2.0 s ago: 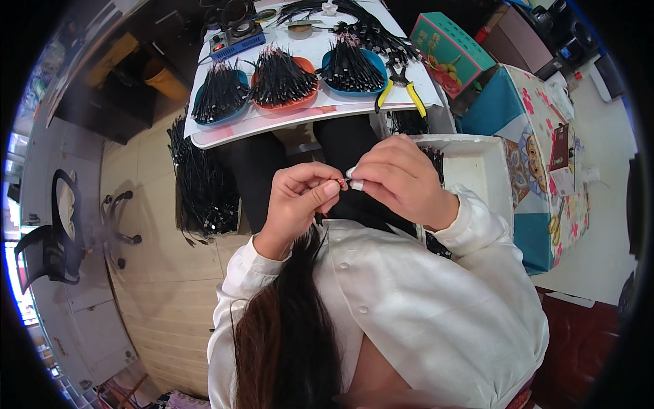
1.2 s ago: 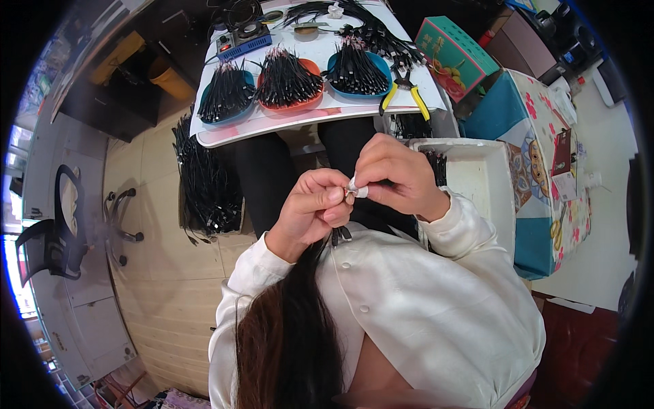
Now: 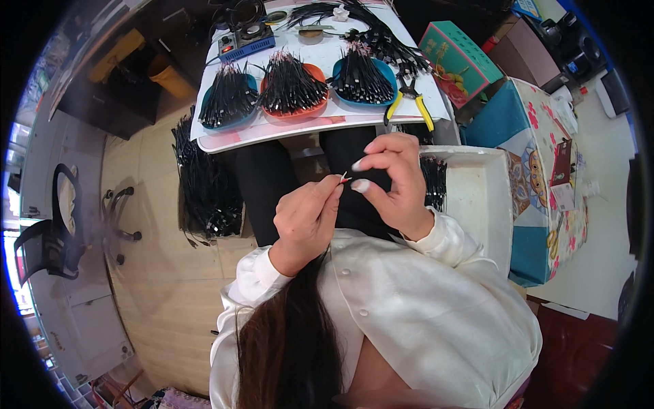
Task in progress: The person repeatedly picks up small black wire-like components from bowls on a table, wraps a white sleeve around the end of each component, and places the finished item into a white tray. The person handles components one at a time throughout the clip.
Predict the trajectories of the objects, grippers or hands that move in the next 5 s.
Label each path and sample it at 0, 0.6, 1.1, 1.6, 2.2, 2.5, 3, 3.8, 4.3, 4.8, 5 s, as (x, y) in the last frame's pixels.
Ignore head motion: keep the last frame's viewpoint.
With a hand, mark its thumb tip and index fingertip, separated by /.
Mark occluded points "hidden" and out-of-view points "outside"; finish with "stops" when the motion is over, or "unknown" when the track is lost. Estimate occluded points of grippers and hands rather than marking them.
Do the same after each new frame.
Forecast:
black multi-head cable bundle: (340, 181) (256, 82) (263, 79) (259, 87) (232, 92) (213, 101) (216, 100) (275, 64) (557, 199) (433, 195) (434, 186)
left hand: (338, 186)/(338, 176) (282, 37)/(282, 36) (296, 40)/(297, 38) (296, 42)/(297, 41) (259, 30)/(257, 28) (236, 40)/(234, 39) (239, 41)/(237, 39) (279, 39)/(281, 33) (367, 109)/(361, 76) (253, 131)/(252, 125) (234, 88)/(231, 87)
right hand: (359, 178)/(366, 167) (350, 170)/(349, 163) (350, 169)/(351, 163) unknown

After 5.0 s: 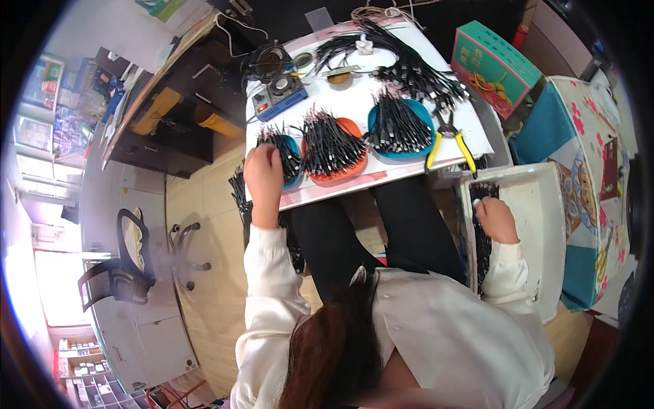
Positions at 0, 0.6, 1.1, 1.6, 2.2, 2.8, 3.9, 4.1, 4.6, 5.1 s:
short black connector cable: hidden (258, 150) (297, 200) (312, 205) (332, 227) (347, 242) (362, 246) (367, 229) (362, 195) (347, 190)
short black connector cable: hidden hidden (334, 136) (341, 130) (337, 219) (350, 237) (363, 245) (368, 228) (364, 194) (348, 189)
left hand: (276, 152)/(273, 150) (258, 134)/(255, 136) (286, 183)/(294, 182) (293, 179)/(301, 176) (321, 212)/(326, 203) (349, 233)/(349, 224) (358, 247)/(360, 240) (366, 234)/(368, 222) (363, 199)/(368, 192) (345, 190)/(349, 181)
right hand: (477, 202)/(483, 211) (334, 130)/(344, 128) (336, 123)/(343, 125) (339, 124)/(349, 125) (343, 229)/(348, 218) (358, 231)/(360, 223) (366, 235)/(365, 230) (369, 219)/(370, 215) (395, 102)/(399, 97) (395, 90)/(392, 83)

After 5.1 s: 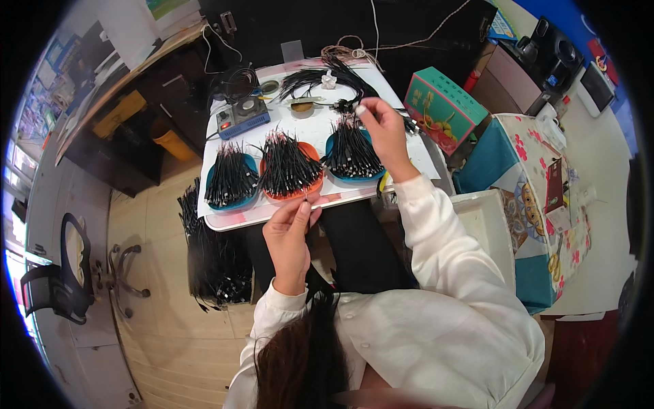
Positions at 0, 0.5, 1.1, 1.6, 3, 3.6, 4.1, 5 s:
short black connector cable: (307, 204) (327, 222) (333, 231) (343, 228) (311, 210) (271, 224) (305, 235) (341, 240)
short black connector cable: (359, 121) (330, 214) (335, 228) (344, 227) hidden hidden hidden hidden
long black USB cable: hidden hidden hidden hidden (365, 106) (316, 259) (330, 226) (342, 240)
left hand: (305, 204)/(309, 196) (324, 220)/(325, 209) (328, 230)/(337, 221) (341, 234)/(348, 229) (303, 192)/(314, 187) (253, 209)/(262, 204) (292, 216)/(294, 208) (340, 243)/(341, 236)
right hand: (357, 117)/(355, 111) (333, 225)/(325, 218) (345, 224)/(341, 219) (349, 216)/(341, 218) (367, 105)/(375, 104) (322, 264)/(328, 259) (355, 218)/(352, 204) (352, 234)/(352, 226)

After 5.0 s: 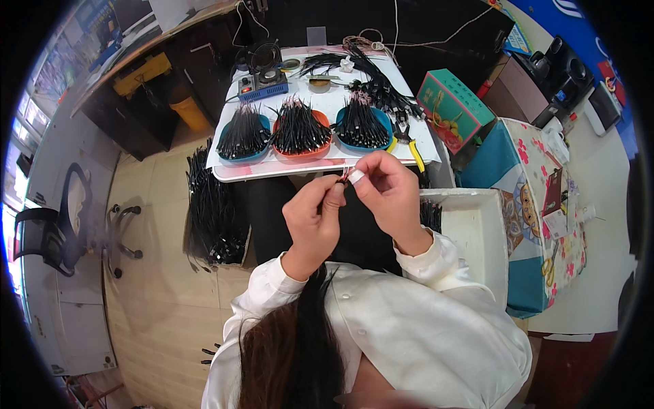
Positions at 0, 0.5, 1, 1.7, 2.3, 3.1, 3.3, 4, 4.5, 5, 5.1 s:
short black connector cable: (341, 182) (340, 189) (355, 209) (352, 206) (354, 211) (349, 200) (353, 207) (355, 209) (352, 207) (350, 214) (350, 215)
left hand: (340, 184)/(342, 178) (335, 192)/(347, 191) (348, 211)/(359, 210) (347, 207)/(357, 212) (352, 213)/(363, 215) (348, 203)/(357, 208) (351, 210)/(361, 214) (351, 211)/(361, 216) (351, 211)/(358, 219) (348, 217)/(355, 227) (349, 217)/(355, 228)
right hand: (353, 177)/(353, 172) (352, 179)/(346, 172) (356, 197)/(355, 197) (357, 195)/(347, 192) (356, 204)/(358, 205) (355, 190)/(354, 189) (358, 196)/(354, 195) (357, 193)/(357, 194) (356, 201)/(364, 203) (369, 214)/(359, 198) (367, 213)/(360, 203)

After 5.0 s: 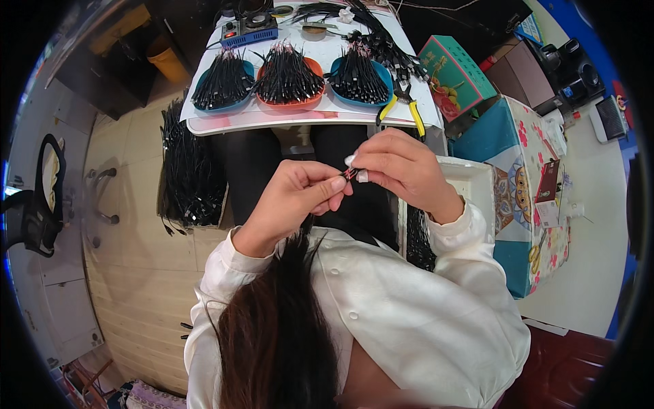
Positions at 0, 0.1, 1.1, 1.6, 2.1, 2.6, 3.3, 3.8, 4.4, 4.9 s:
short black connector cable: (345, 177) (346, 178) (344, 172) (343, 191) (320, 234) (320, 236) (322, 243) (338, 197) (315, 188) (263, 73)
left hand: (343, 181)/(350, 192) (344, 181)/(350, 193) (341, 180)/(343, 168) (339, 194)/(348, 195) (323, 192)/(332, 187) (334, 200)/(342, 194) (325, 199)/(336, 198) (335, 200)/(342, 191) (325, 163)/(332, 158) (309, 25)/(311, 24)
right hand: (367, 178)/(359, 160) (365, 177)/(359, 165) (356, 171)/(359, 164) (360, 186)/(357, 177) (368, 172)/(364, 152) (357, 196)/(354, 186) (350, 194)/(347, 185) (351, 200)/(352, 186) (346, 167)/(347, 152) (312, 186)/(297, 171)

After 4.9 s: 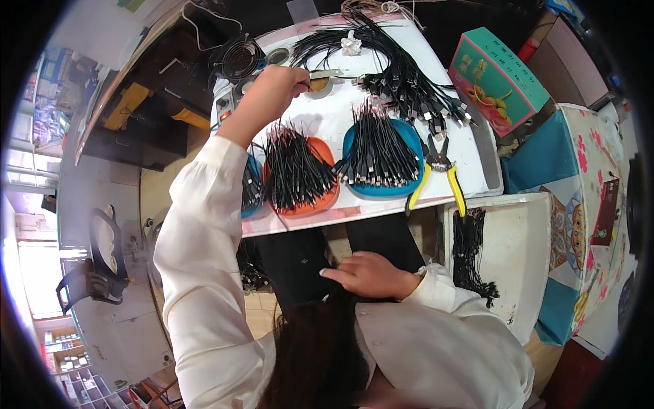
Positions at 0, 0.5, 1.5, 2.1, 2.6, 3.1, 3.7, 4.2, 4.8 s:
short black connector cable: (268, 169) (263, 170) (238, 193) (235, 183) (223, 185) (493, 306) (465, 250) hidden hidden
short black connector cable: hidden hidden hidden hidden hidden hidden hidden (236, 162) (195, 181)
left hand: (302, 89)/(305, 84) (306, 84)/(307, 82) (236, 97)/(236, 94) (236, 94)/(235, 92) (230, 110)/(229, 102) (404, 310)/(416, 244) (288, 236)/(288, 224) (247, 152)/(241, 154) (189, 177)/(194, 174)
right hand: (345, 276)/(327, 268) (347, 279)/(328, 264) (343, 278)/(335, 273) (343, 277)/(336, 272) (342, 272)/(333, 266) (487, 320)/(480, 299) (465, 241)/(468, 247) (414, 269)/(428, 271) (314, 148)/(324, 144)

